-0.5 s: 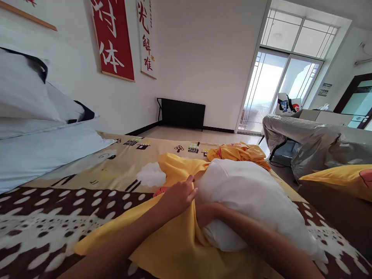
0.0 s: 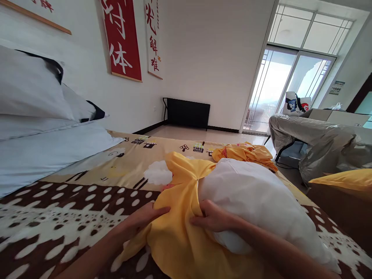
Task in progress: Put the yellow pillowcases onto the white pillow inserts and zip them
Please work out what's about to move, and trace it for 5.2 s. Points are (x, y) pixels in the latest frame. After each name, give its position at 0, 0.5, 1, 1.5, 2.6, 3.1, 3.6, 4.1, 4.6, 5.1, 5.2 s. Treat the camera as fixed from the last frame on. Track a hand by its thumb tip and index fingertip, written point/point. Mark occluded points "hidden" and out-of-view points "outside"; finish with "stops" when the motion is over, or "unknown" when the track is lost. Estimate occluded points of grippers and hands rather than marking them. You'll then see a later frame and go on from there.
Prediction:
yellow pillowcase: (177, 213) (194, 180) (174, 183) (181, 185) stops
white pillow insert: (256, 205) (250, 183) (243, 188) stops
left hand: (168, 206)/(165, 211) (174, 140)/(174, 142) (158, 159)/(165, 161) (168, 160)/(173, 160) (165, 157)/(167, 157) (172, 163)/(174, 162) (178, 165)/(180, 164) (179, 165)/(177, 164) (177, 169)/(178, 162) (175, 169)/(176, 164) (175, 167)/(174, 164)
right hand: (193, 224)/(200, 225) (230, 204)/(234, 205) (183, 183)/(185, 175) (171, 167)/(172, 168) (172, 168)/(172, 170) (181, 162)/(179, 166) (180, 161)/(180, 166) (183, 158)/(182, 164) (179, 161)/(179, 166) stops

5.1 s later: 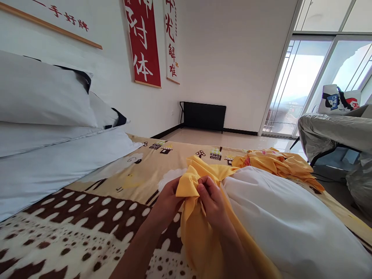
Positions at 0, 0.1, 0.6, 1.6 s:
left hand: (195, 195)/(195, 187) (194, 193)/(194, 187) (194, 194)/(197, 184) (199, 183)/(198, 188)
right hand: (200, 185)/(199, 191) (199, 185)/(199, 192) (197, 186)/(199, 192) (199, 193)/(198, 193)

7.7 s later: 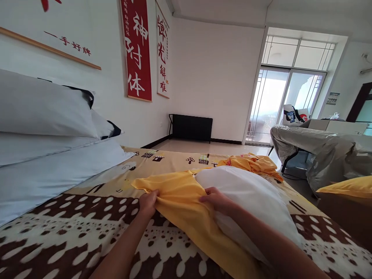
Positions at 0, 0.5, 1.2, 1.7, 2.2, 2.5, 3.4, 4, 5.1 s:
yellow pillowcase: (185, 205) (189, 208) (191, 206) (193, 201) (184, 206) (180, 207) (180, 203) (177, 204) (170, 213)
right hand: (198, 204)/(196, 204) (215, 213)/(218, 215) (204, 192)/(203, 195) (206, 193)/(203, 195) unknown

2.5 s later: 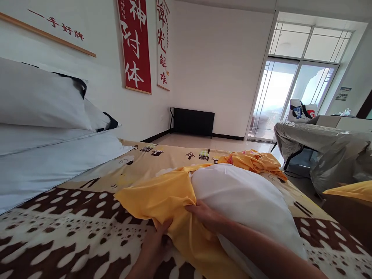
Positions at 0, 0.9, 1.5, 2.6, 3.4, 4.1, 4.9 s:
yellow pillowcase: (176, 209) (175, 206) (171, 206) (164, 216) (158, 221) (169, 208) (212, 176)
white pillow insert: (247, 208) (247, 208) (247, 208) (247, 208) (247, 208) (229, 212) (273, 196)
left hand: (174, 217)/(170, 219) (166, 227)/(165, 230) (174, 219)/(173, 217) (150, 202)/(150, 199) (148, 227)/(144, 219) (180, 218)/(181, 214) (172, 163)/(168, 159)
right hand: (183, 210)/(179, 210) (183, 207)/(176, 206) (179, 210)/(174, 206) (177, 221)/(174, 215) (212, 164)/(213, 157) (226, 149)/(229, 155) (263, 199)/(258, 185)

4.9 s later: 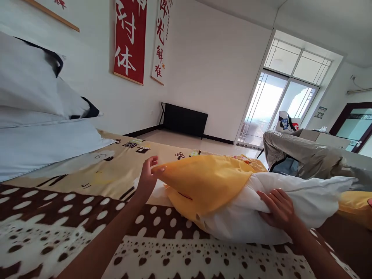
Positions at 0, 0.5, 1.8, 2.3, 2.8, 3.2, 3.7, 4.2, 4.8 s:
yellow pillowcase: (206, 182) (204, 181) (197, 192) (204, 185) (219, 179) stops
white pillow insert: (270, 208) (254, 199) (264, 195) stops
left hand: (163, 165)/(159, 160) (183, 171)/(184, 169) unknown
right hand: (258, 210)/(254, 195) (249, 185)/(244, 178) (214, 168)/(212, 176) (225, 167)/(223, 170) (188, 197)/(184, 193) (197, 188)/(195, 185) (200, 189)/(194, 188) (194, 197)/(190, 193) (190, 203)/(191, 192)

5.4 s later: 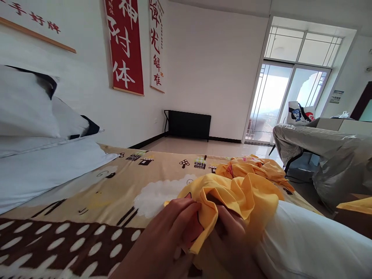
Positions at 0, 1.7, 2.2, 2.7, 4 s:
yellow pillowcase: (232, 203) (205, 212) (201, 212) (201, 216) (170, 249)
right hand: (207, 220)/(201, 218) (227, 199)/(225, 197) (232, 191)/(226, 193) (267, 181)/(263, 189) (169, 203)/(174, 218)

